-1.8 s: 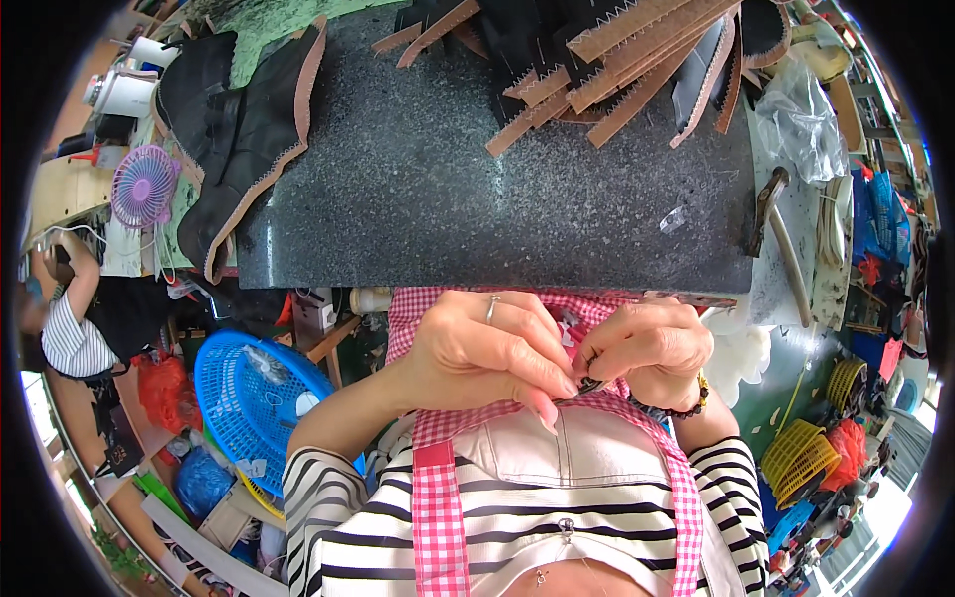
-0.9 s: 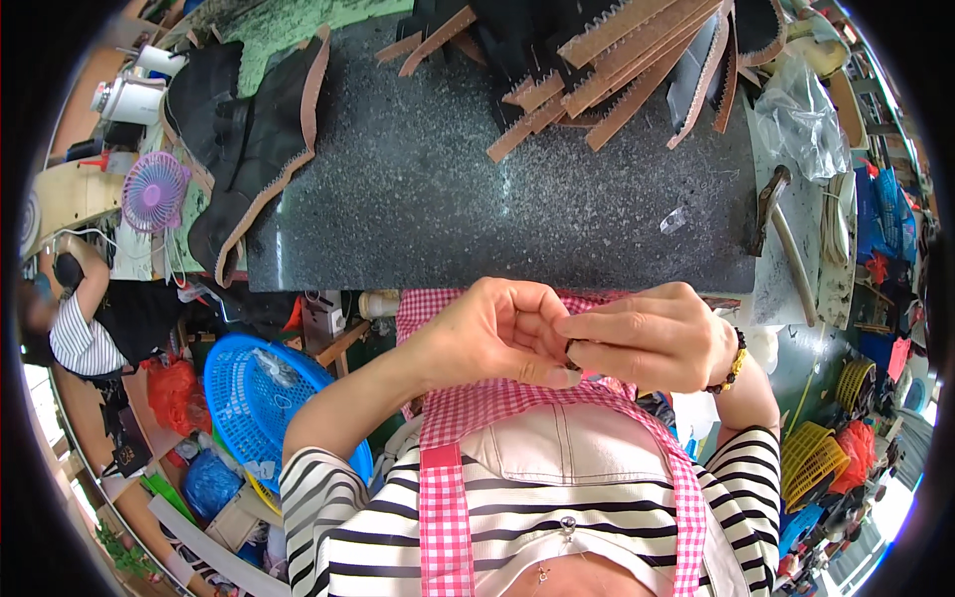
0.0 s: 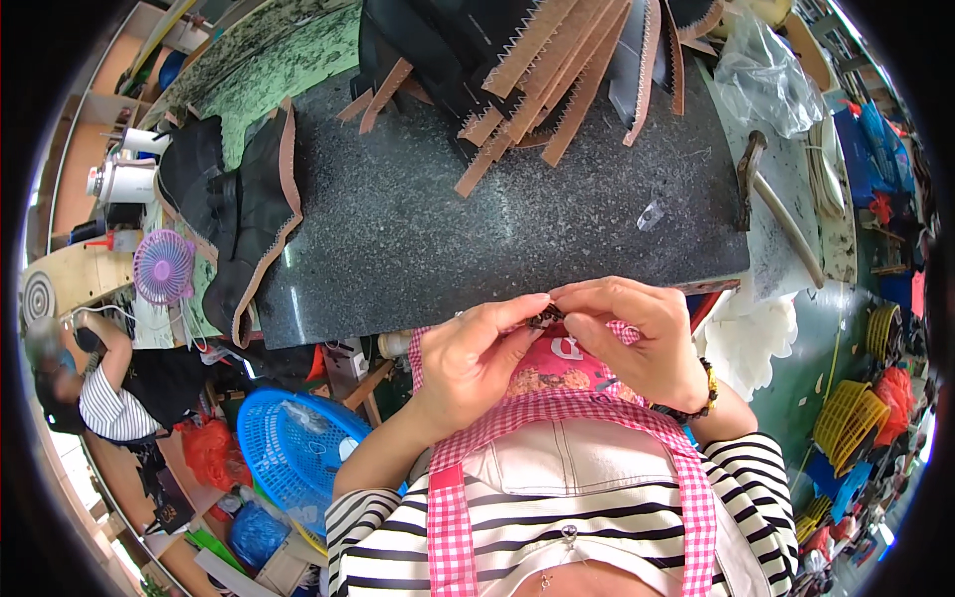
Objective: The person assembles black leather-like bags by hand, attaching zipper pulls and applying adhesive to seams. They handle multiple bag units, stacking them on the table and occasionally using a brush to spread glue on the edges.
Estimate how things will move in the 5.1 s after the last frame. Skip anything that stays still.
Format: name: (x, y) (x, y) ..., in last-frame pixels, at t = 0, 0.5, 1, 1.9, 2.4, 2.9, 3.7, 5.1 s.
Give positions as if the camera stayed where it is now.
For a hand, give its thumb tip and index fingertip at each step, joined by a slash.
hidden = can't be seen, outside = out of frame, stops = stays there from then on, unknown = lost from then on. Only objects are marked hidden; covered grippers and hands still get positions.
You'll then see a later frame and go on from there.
small metal zipper pull: (548, 315) (546, 323) (549, 326) (549, 352) (562, 308) (536, 285) (531, 310) (529, 310)
small thread snips: hidden hidden hidden hidden hidden (625, 258) (563, 304) (580, 291)
left hand: (525, 327)/(539, 297) (527, 331)/(541, 306) (533, 335)/(548, 310) (531, 369)/(539, 358) (552, 322)/(556, 319) (526, 306)/(525, 299) (502, 317)/(517, 308) (514, 306)/(508, 301)
right hand: (571, 325)/(567, 306) (574, 335)/(567, 316) (568, 332)/(561, 315) (583, 350)/(575, 332) (617, 92)/(623, 69) (655, 254)/(649, 241) (585, 322)/(613, 310) (540, 328)/(539, 296)

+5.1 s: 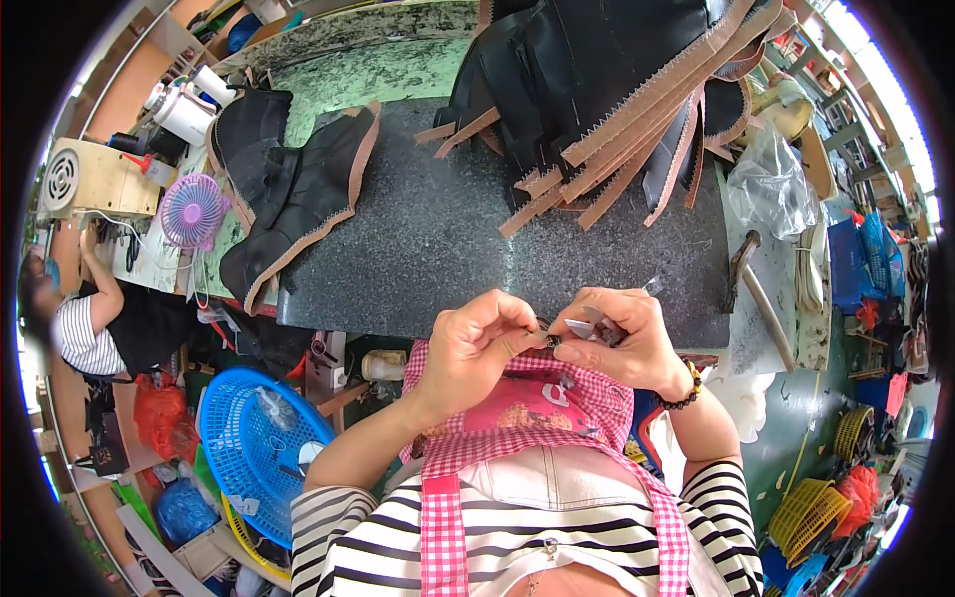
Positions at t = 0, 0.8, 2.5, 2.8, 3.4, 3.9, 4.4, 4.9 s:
small metal zipper pull: (548, 337) hidden hidden hidden hidden (550, 279) (514, 298) (462, 325)
small thread snips: (592, 328) (503, 294) hidden hidden hidden hidden hidden hidden
black leather piece with tan trim: (306, 197) (306, 197) (306, 197) (306, 197) (306, 197) (321, 189) (341, 259) (410, 279)
left hand: (533, 333)/(531, 327) (491, 289)/(501, 257) (165, 248)/(156, 243) (155, 298)/(148, 293) (362, 214)/(339, 193) (305, 219)/(270, 192) (376, 298)/(352, 258) (433, 356)/(421, 318)
right hand: (555, 353)/(558, 327) (524, 264)/(517, 266) (414, 348)/(399, 339) (434, 338)/(420, 325) (534, 244)/(524, 228) (560, 283)/(554, 265) (453, 315)/(452, 300) (472, 337)/(469, 325)

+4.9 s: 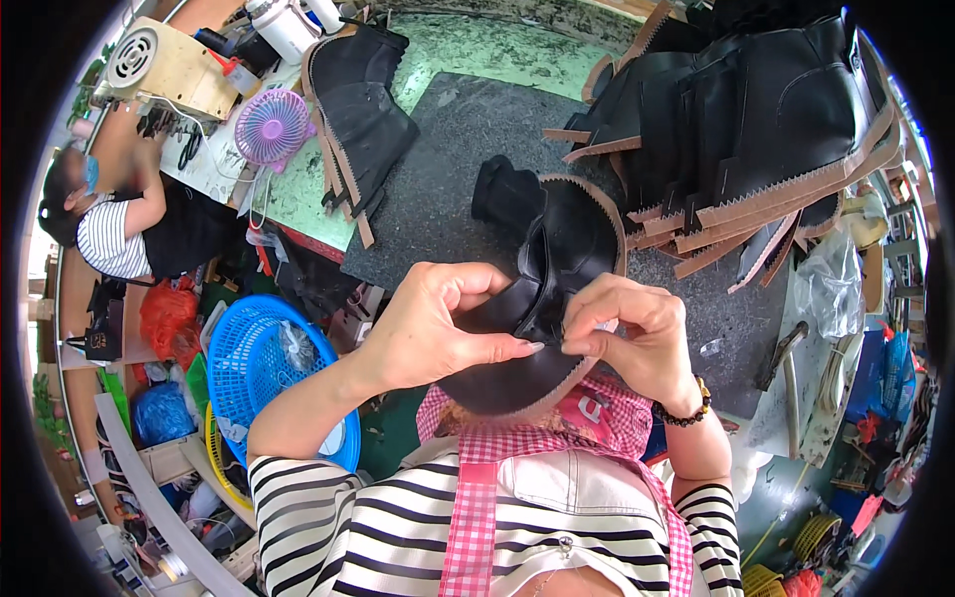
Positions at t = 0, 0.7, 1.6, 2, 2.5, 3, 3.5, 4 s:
small metal zipper pull: (564, 337) hidden hidden (567, 326) (556, 330) (541, 342) hidden hidden
black leather piece with tan trim: (545, 284) (544, 262) (554, 249) (542, 256) (547, 266) (539, 279) stops
left hand: (528, 359)/(523, 318) (552, 368)/(536, 335) (562, 361)/(552, 330) (551, 350)/(528, 334) (536, 361)/(501, 362) (525, 377)/(494, 372) (515, 370)/(502, 364) (514, 373)/(495, 368)
right hand: (568, 351)/(574, 340) (571, 352)/(573, 332) (581, 346)/(588, 322) (574, 330)/(581, 301) (556, 339)/(562, 326) (542, 353)/(550, 338) (527, 356)/(531, 338) (533, 358)/(538, 338)

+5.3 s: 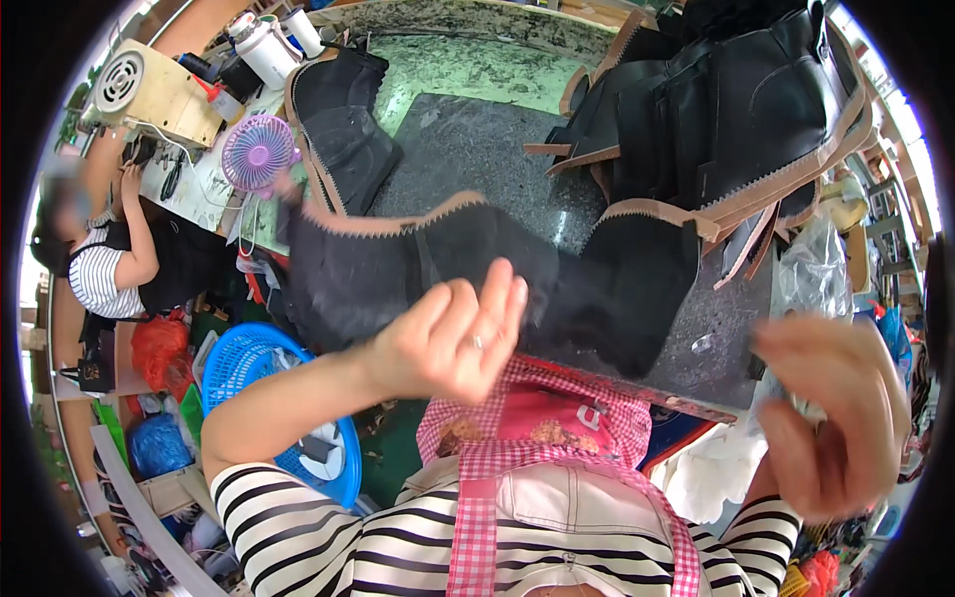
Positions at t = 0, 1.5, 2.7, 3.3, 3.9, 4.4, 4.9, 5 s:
left hand: (479, 307)/(498, 281) (455, 319)/(470, 292) (456, 328)/(463, 307) (445, 333)/(467, 300) (453, 333)/(472, 301) (447, 326)/(463, 295) (447, 326)/(481, 292) (447, 326)/(480, 292)
right hand: (692, 397)/(710, 336) (510, 286)/(516, 279) (481, 285)/(497, 282) (475, 283)/(498, 276) (483, 286)/(502, 281) (469, 284)/(501, 281) (500, 281)/(520, 276) (498, 283)/(518, 279)

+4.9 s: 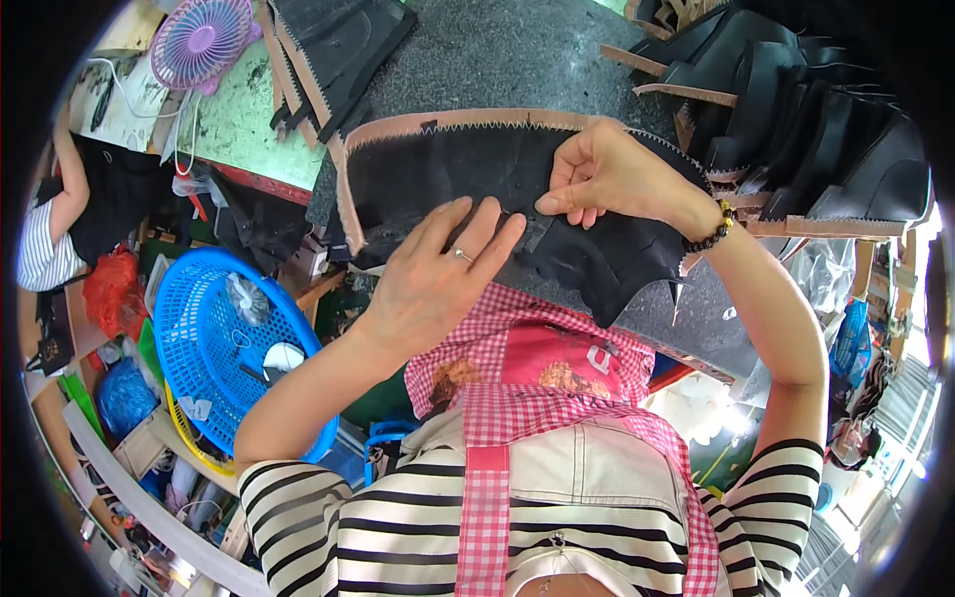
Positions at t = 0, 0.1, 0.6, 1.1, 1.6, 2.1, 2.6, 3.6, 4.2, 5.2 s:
black leather piece with tan trim: (515, 201) (511, 202) (511, 203) (511, 199) (513, 208) (568, 219) (525, 225) outside outside outside
small bunch of black leather pieces: (336, 57) (336, 57) (336, 57) (336, 57) (336, 57) (336, 57) (336, 57) (336, 57) (336, 57) outside
hammer: hidden hidden hidden hidden hidden (780, 335) (695, 329) (813, 332) (787, 364) (787, 364)
left hand: (464, 258)/(517, 220) (463, 259)/(516, 220) (462, 264)/(516, 223) (468, 265)/(517, 222) (468, 260)/(514, 222) (486, 278)/(511, 256) (468, 281)/(491, 261) (294, 56)/(278, 33) outside outside
right hand: (540, 207)/(565, 204) (537, 209)/(562, 206) (538, 213)/(565, 210) (536, 218)/(568, 209) (513, 191)/(524, 173) (780, 337)/(797, 329) (711, 355)/(701, 338) (806, 339)/(815, 339) (704, 314)/(718, 280) (389, 42)/outside

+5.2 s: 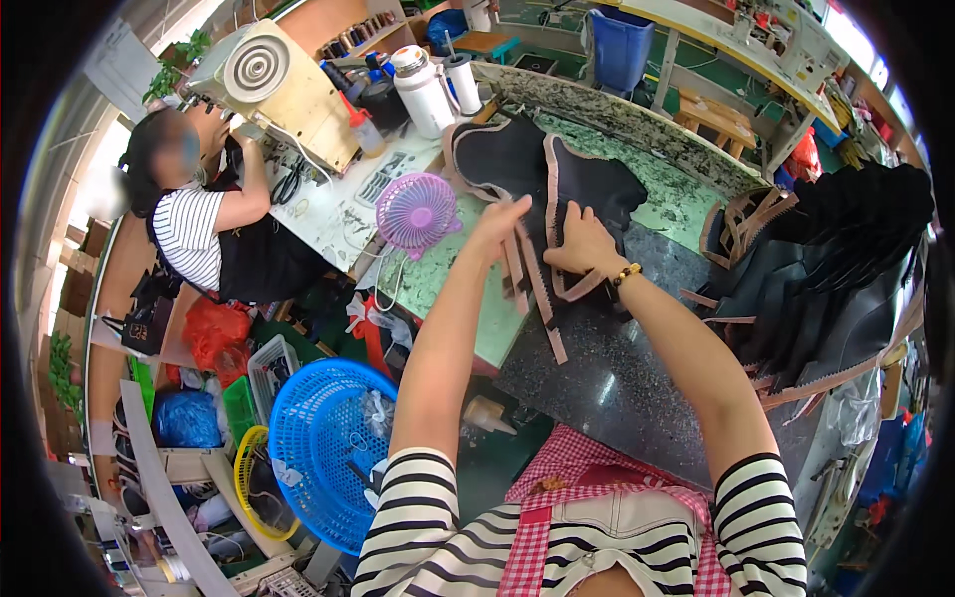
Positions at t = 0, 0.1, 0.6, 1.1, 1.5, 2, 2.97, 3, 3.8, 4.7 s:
black leather piece with tan trim: (594, 201) (598, 195) (653, 115) (625, 342) (511, 380) (296, 485) (447, 318) (460, 318) (726, 390) (712, 400)
small bunch of black leather pieces: (504, 172) (506, 163) (599, 330) (582, 376) (543, 393) (319, 449) (491, 264) (498, 264) (674, 452) (676, 467)
large stack of black leather pieces: (828, 276) (828, 276) (828, 276) (828, 276) (828, 276) (828, 276) (828, 276) (828, 276) (828, 276) (861, 265)
left hand: (531, 199)/(530, 213) (553, 187)/(552, 192) (696, 370)/(695, 380) (611, 336)/(593, 277) (480, 449)/(474, 392) (288, 515)/(242, 465) (377, 345)/(369, 257) (384, 354)/(377, 262) (687, 261)/(658, 201) (826, 287)/(819, 224)
right hand: (552, 261)/(574, 212) (563, 249)/(586, 207) (729, 248)/(694, 196) (661, 407)/(664, 368) (644, 337)/(645, 299) (473, 320)/(473, 296) (674, 405)/(696, 367) (694, 435)/(715, 398) (849, 390)/(849, 367) (877, 303)/(889, 267)

